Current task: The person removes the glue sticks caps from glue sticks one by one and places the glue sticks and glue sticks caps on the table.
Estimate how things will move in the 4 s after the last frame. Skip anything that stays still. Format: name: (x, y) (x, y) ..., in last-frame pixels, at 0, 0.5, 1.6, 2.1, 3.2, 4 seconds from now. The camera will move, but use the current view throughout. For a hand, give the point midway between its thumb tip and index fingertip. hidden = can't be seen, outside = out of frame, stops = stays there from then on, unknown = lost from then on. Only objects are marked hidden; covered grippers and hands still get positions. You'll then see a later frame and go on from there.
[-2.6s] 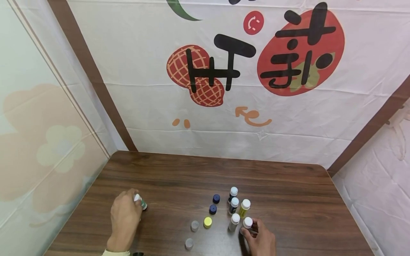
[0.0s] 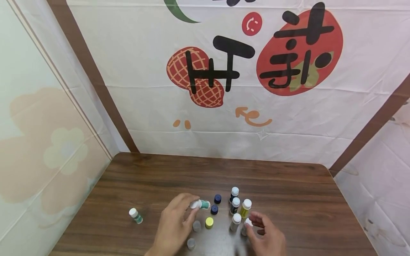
green glue stick: (204, 205) (216, 213) (222, 232) (223, 238) (227, 239) (234, 240)
white glue stick cap: (196, 204) (208, 212) (221, 226) (222, 231) (215, 229) (214, 235)
left hand: (191, 204) (203, 212) (218, 225) (218, 230) (212, 228) (209, 235)
right hand: (239, 218) (221, 222) (210, 230) (212, 233) (214, 239) (222, 239)

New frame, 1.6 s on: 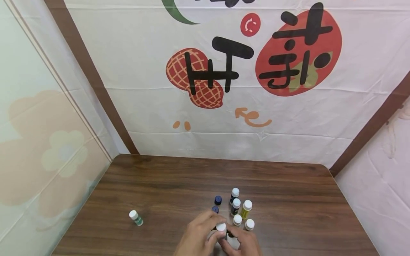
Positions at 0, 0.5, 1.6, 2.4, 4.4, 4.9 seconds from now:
green glue stick: (223, 233) (224, 239) (227, 241) (235, 241) hidden (236, 248)
white glue stick cap: (221, 228) (222, 233) (215, 231) (214, 236) hidden hidden
left hand: (218, 227) (218, 231) (212, 229) (209, 236) unknown
right hand: (211, 231) (212, 234) (215, 240) (222, 241) unknown

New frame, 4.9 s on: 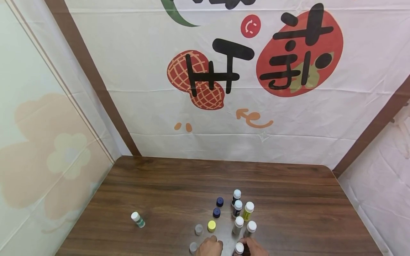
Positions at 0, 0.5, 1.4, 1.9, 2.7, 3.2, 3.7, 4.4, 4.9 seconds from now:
green glue stick with white cap: (138, 220) (138, 220) (138, 220) (138, 220) (137, 219) (140, 222) (149, 218) (185, 214) (212, 221)
right hand: (228, 251) (227, 247) (227, 244) (227, 243) (227, 245) (227, 244) (228, 244) (231, 235) (218, 230)

